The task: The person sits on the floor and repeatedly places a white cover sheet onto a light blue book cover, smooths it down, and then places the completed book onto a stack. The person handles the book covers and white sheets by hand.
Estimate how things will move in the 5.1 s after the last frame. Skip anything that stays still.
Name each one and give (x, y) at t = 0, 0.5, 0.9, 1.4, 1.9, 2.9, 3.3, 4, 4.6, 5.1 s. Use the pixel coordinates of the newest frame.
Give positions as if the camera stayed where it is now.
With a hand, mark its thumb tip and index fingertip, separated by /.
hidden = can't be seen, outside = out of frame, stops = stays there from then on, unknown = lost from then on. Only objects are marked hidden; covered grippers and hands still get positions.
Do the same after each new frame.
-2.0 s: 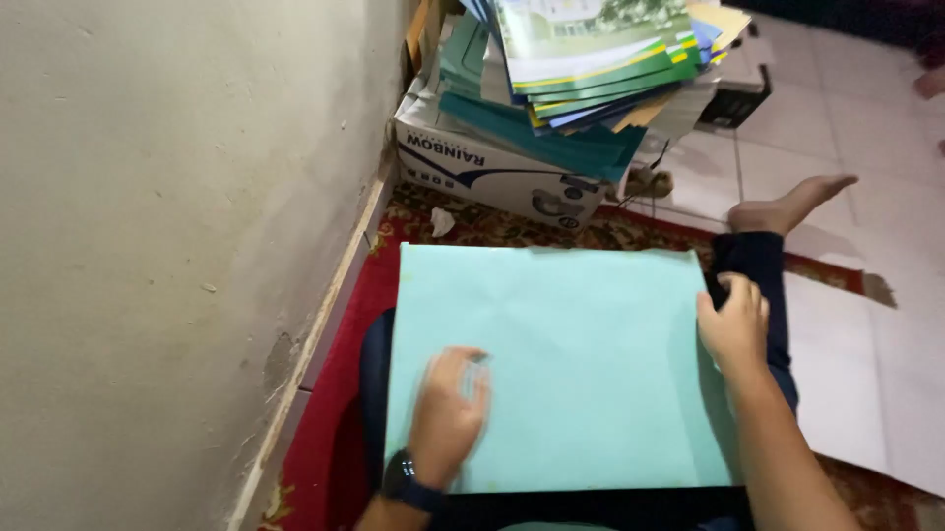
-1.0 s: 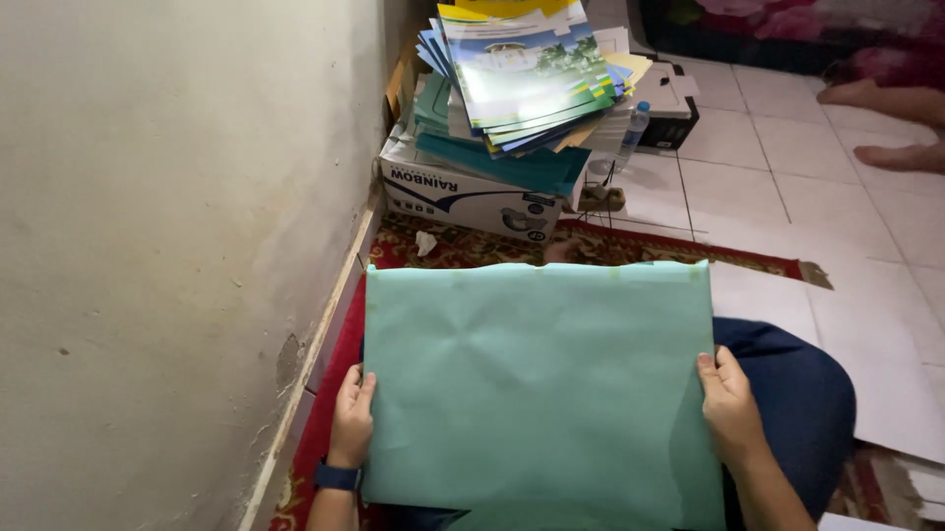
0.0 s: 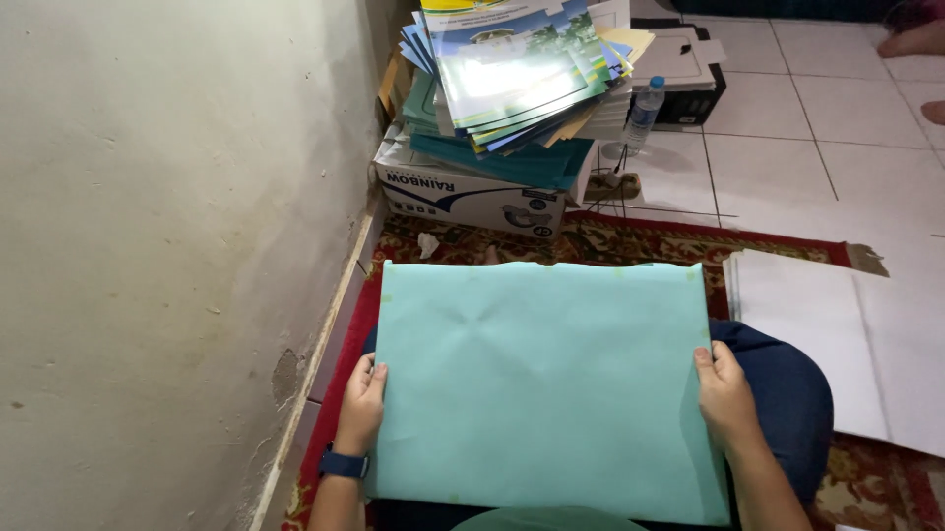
light blue board: (543, 383) (525, 355) (521, 351) (514, 353) (515, 355) (557, 341) (541, 318) (560, 301) stops
white folder sheet with green and yellow print: (859, 347) (859, 347) (859, 347) (859, 347) (859, 347) (859, 347) (859, 347) (863, 333) (867, 316) (865, 319)
left hand: (382, 363)/(394, 358) (379, 348)/(391, 344) (381, 348)/(389, 341) (373, 365)/(385, 369) (374, 362)/(381, 359) (719, 338)/(734, 294) (693, 342)/(695, 329) (694, 351)/(695, 341) stops
right hand: (700, 348)/(690, 363) (660, 300)/(654, 308) (648, 302)/(660, 305) (630, 326)/(660, 305) (634, 326)/(658, 306) (733, 325)/(703, 291) (808, 373)/(808, 364) (811, 385)/(799, 386) (728, 326)/(745, 327) (728, 328)/(743, 338)

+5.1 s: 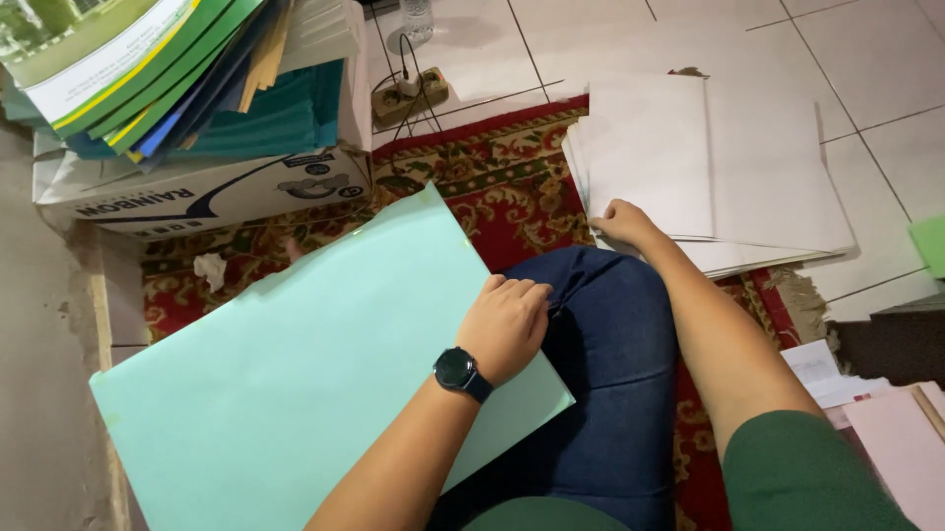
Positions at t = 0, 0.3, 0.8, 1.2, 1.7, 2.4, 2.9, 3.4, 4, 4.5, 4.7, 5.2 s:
light blue board: (325, 376) (299, 416) outside stops
white folder sheet with green and yellow print: (709, 162) (706, 155) (615, 301) (476, 288) (369, 370) (307, 437) (320, 421) (338, 411) (341, 406) (331, 417) (333, 416) (338, 407)
left hand: (546, 308)/(548, 297) (543, 309)/(541, 310) (527, 340)/(518, 347) (258, 463)/(268, 416) (210, 515)/(230, 472) outside/(178, 520) (334, 342)/(307, 304) (317, 338)/(297, 298) (307, 336)/(283, 299) (302, 333)/(267, 301) stops
right hand: (588, 222)/(606, 224) (660, 188)/(667, 190) (540, 466)/(564, 469) (633, 354)/(638, 316) (518, 326)/(497, 319) (424, 429)/(415, 392) (423, 434)/(394, 393) (363, 400)/(349, 346) (341, 361)/(317, 318) (387, 414)/(365, 366) (385, 411)/(362, 364) (348, 367)/(333, 321)

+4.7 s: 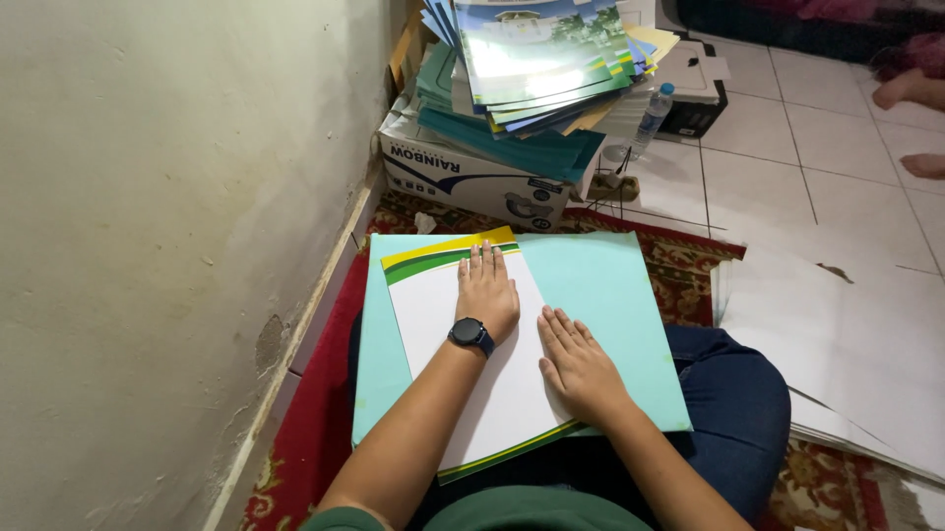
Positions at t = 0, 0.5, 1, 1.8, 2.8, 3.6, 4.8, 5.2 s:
white folder sheet with green and yellow print: (475, 357) (479, 355) (475, 356) (478, 355) (469, 355) (473, 357) (489, 371) (485, 367)
left hand: (511, 281)/(497, 250) (509, 279)/(496, 248) (508, 281)/(496, 249) (505, 283)/(495, 250) (503, 283)/(496, 250) (503, 285)/(495, 251) (508, 303)/(502, 267) (505, 299)/(499, 265)
right hand: (541, 360)/(538, 321) (525, 319)/(526, 285) (546, 364)/(547, 326) (528, 340)/(533, 303) (545, 384)/(541, 342) (527, 343)/(521, 306) (526, 319)/(521, 284) (500, 273)/(492, 243)

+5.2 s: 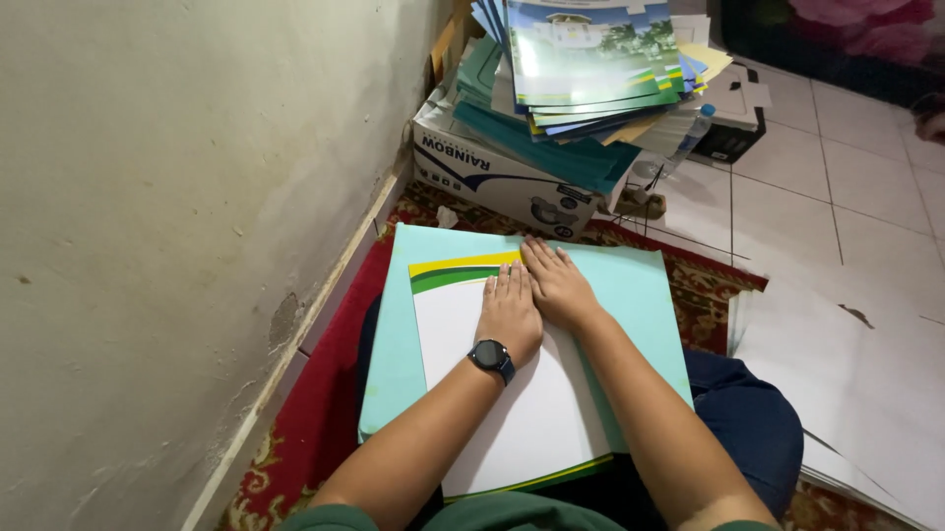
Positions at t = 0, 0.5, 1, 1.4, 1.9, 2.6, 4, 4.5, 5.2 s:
white folder sheet with green and yellow print: (499, 372) (502, 375) (500, 372) (493, 373) (497, 371) (500, 373) (604, 343) (627, 291) (632, 43)
left hand: (528, 306)/(525, 270) (532, 310)/(527, 273) (532, 306)/(534, 270) (558, 275)/(540, 239) (560, 293)/(555, 258) (563, 293)/(557, 259) (583, 394)/(563, 410) (538, 384)/(526, 405) (537, 409)/(521, 415)
right hand: (525, 278)/(520, 246) (545, 324)/(539, 289) (539, 308)/(537, 274) (582, 427)/(584, 378) (562, 366)/(567, 323) (617, 457)/(610, 444) (668, 420)/(642, 416) (640, 405)/(639, 472) (616, 110)/(612, 123)

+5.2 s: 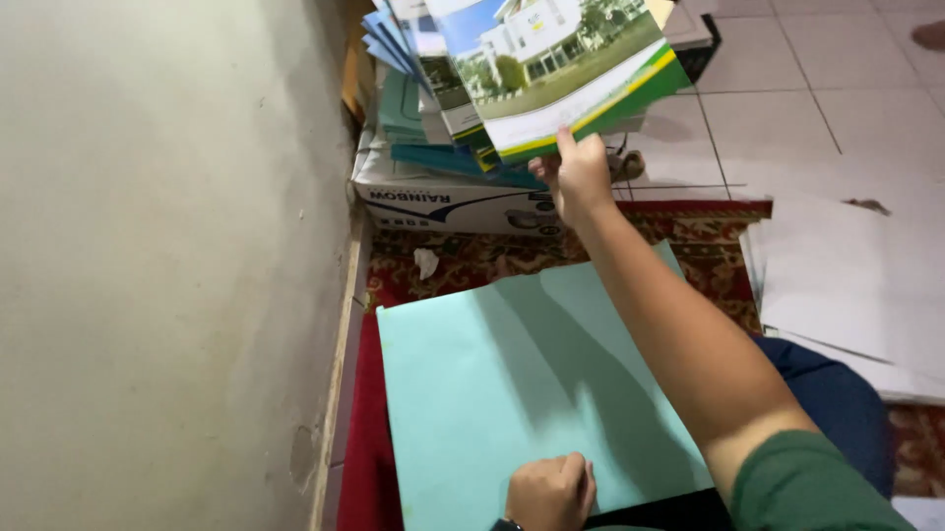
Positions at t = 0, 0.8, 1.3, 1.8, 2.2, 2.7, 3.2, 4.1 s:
light blue board: (539, 391) (560, 392) (602, 422) (694, 401) (623, 360) (716, 387) (925, 338) (538, 294)
white folder sheet with green and yellow print: (554, 44) (535, 78) stops
left hand: (585, 467)/(571, 481) (393, 406)/(394, 411) (406, 409)/(409, 404) (374, 431)/(391, 431) (359, 524)/outside outside/(463, 517) (596, 310)/(594, 300) (387, 313)/(377, 313)
right hand: (561, 126)/(561, 140) (705, 344)/(682, 341) (785, 403)/(761, 392) (934, 353)/(900, 327) (821, 212)/(769, 210) (859, 311)/(851, 318) outside (651, 243)/(658, 235)

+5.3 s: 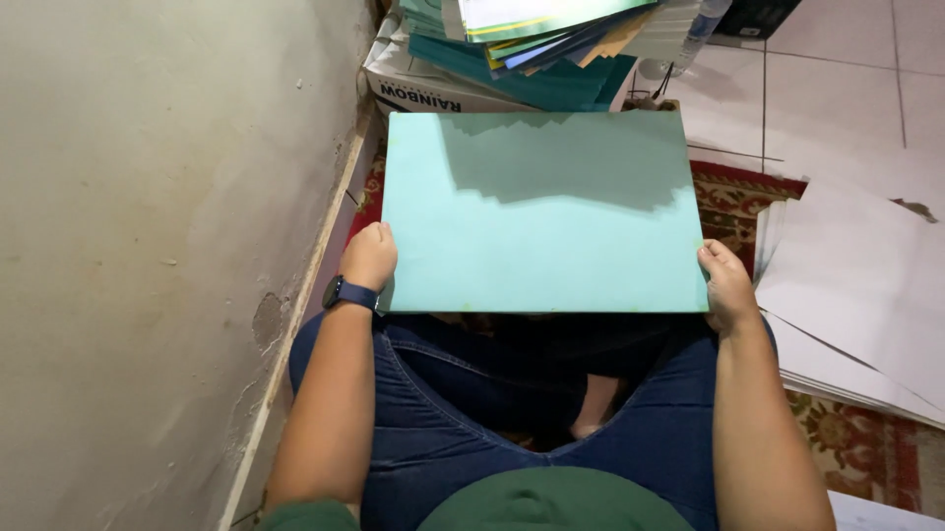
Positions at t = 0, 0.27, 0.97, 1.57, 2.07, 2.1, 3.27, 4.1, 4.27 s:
white folder sheet with green and yellow print: (879, 295) (879, 295) (879, 295) (900, 296) (924, 290) (933, 288) (534, 256) (572, 261) (518, 265)
left hand: (385, 223)/(390, 242) (390, 241)/(403, 254) (576, 262)/(568, 230) (582, 257)/(571, 219) (571, 254)/(563, 218) (570, 253)/(563, 219) (386, 253)/(379, 233) (412, 260)/(390, 218) (420, 263)/(395, 221)
right hand: (702, 247)/(687, 249) (716, 243)/(705, 238) (703, 241)/(686, 242) (748, 307)/(775, 294) (798, 293)/(796, 296) (811, 289)/(808, 293) (659, 286)/(659, 278) (737, 325)/(735, 294) (541, 458)/(540, 400)

